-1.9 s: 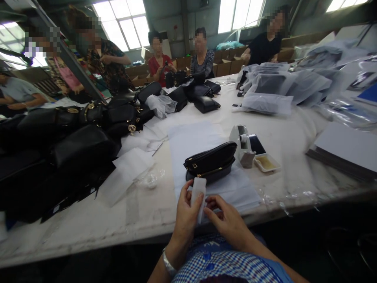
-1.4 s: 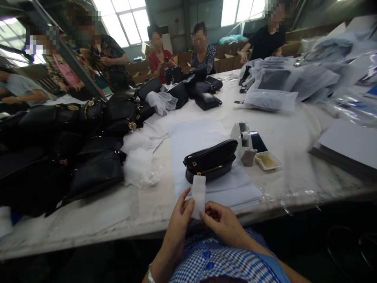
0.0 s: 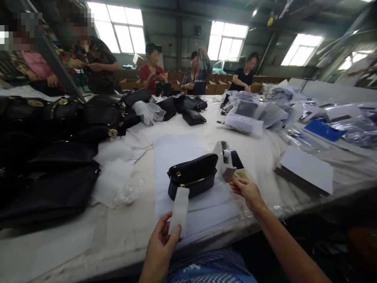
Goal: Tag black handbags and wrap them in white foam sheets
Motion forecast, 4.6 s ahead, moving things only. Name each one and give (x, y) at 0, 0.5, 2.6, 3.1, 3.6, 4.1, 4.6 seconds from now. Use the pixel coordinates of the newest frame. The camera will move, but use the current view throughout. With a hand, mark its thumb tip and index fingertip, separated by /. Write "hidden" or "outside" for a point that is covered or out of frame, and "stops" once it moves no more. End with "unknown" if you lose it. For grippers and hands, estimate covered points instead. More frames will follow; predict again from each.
small white foam strip: (180, 212) (178, 214) hidden hidden (181, 195) stops
black hang tag with white sticker: hidden hidden hidden outside (7, 169) (129, 230) (106, 214)
piece of clear tape: (232, 178) (187, 232) hidden hidden hidden hidden hidden
left hand: (180, 224)/(172, 214) (179, 228)/(173, 214) outside outside outside (79, 203)/(87, 196) (167, 205)/(173, 199)
right hand: (229, 179)/(231, 182) (190, 228)/(192, 237) unknown

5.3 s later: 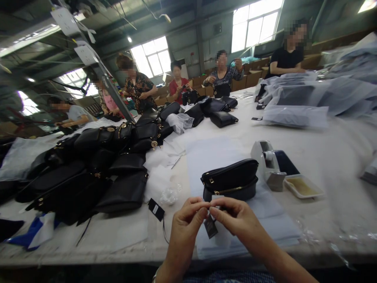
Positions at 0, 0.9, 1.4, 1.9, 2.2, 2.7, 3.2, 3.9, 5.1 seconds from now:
black handbag with gold zippers: (230, 181) (232, 179) (248, 182) (248, 182) (246, 181) (244, 179) (237, 181) (236, 183) (234, 186)
black hang tag with gold lettering: (210, 226) (231, 203) (217, 225) (215, 214) (215, 213) (216, 214) (228, 241) (226, 237) (238, 212)
left hand: (207, 211)/(211, 208) (210, 187)/(209, 181) (212, 190)/(210, 187) (211, 189)/(212, 185) (209, 187)/(212, 187) (205, 186)/(208, 185) (199, 187)/(201, 187) (206, 189)/(207, 186) (195, 187)/(188, 172)
right hand: (210, 211)/(206, 210) (220, 165)/(220, 164) (219, 193)/(216, 190) (216, 194)/(212, 187) (216, 194)/(212, 185) (218, 192)/(215, 184) (211, 194)/(207, 184) (211, 192)/(205, 191) (244, 212)/(234, 187)

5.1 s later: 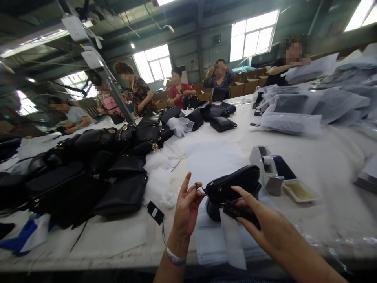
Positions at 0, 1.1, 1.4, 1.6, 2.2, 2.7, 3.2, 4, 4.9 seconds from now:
black handbag with gold zippers: (233, 190) (226, 193) (225, 193) (226, 194) (224, 196) (226, 196) (227, 196) (220, 178) (222, 179)
small white foam strip: (233, 242) (233, 242) (233, 242) (233, 242) (233, 242) (233, 242) (213, 224) hidden hidden
black hang tag with gold lettering: (239, 214) (212, 198) (210, 199) (209, 198) (191, 206) (195, 214) (197, 208) (198, 199) (198, 199)
left hand: (196, 189)/(190, 174) (198, 195)/(192, 180) (199, 195)/(191, 180) (197, 195)/(185, 178) (185, 197)/(183, 186) (186, 221)/(174, 203) (212, 229)/(197, 197) (194, 197)/(198, 179) (213, 198)/(215, 177)
right hand: (244, 214)/(235, 189) (210, 199)/(204, 180) (207, 198)/(198, 180) (207, 198)/(198, 181) (227, 186)/(220, 171) (237, 193)/(221, 179) (240, 194)/(227, 183) (239, 186)/(224, 179) (296, 184)/(294, 181)

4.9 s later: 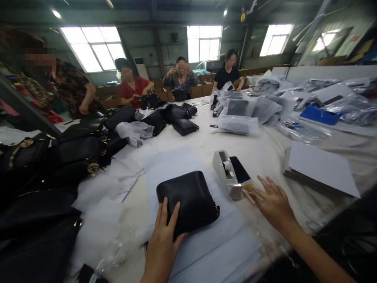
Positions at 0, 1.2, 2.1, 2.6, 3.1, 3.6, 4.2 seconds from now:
black handbag with gold zippers: (187, 201) hidden hidden (200, 204) (205, 219) (204, 210) (203, 209)
large white wrapping sheet: (177, 169) (174, 172) (176, 169) (175, 171) (203, 192) (204, 193) (200, 192)
right hand: (254, 192)/(251, 187) (178, 157)/(178, 154) (179, 150)/(179, 151) (191, 168)/(188, 170) (210, 210)/(203, 212) (235, 260)/(226, 251) (224, 234)/(218, 233)

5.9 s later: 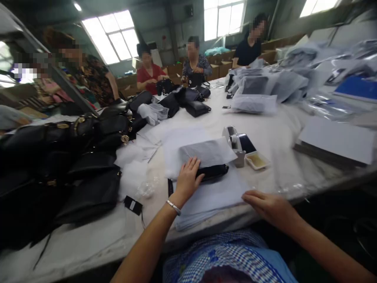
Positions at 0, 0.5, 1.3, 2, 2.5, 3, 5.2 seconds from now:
black handbag with gold zippers: (206, 167) (207, 169) (205, 168) (203, 164) (199, 159) (205, 163) (205, 160)
left hand: (203, 175)/(201, 161) (203, 175)/(201, 161) (204, 175)/(201, 161) (198, 175)/(197, 170) (199, 174)/(198, 170) (196, 171)/(197, 168) (211, 171)/(209, 162)

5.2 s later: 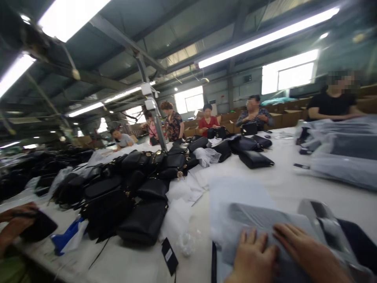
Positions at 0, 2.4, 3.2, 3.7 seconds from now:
black handbag with gold zippers: (268, 237) (255, 232) (252, 223) (254, 226)
large white wrapping sheet: (268, 228) (257, 233) (252, 223) (254, 226)
piece of clear tape: hidden hidden (278, 240) (263, 220)
left hand: (280, 265)/(275, 246) (261, 260)/(264, 233) (256, 250)/(263, 230) (257, 252)/(264, 230)

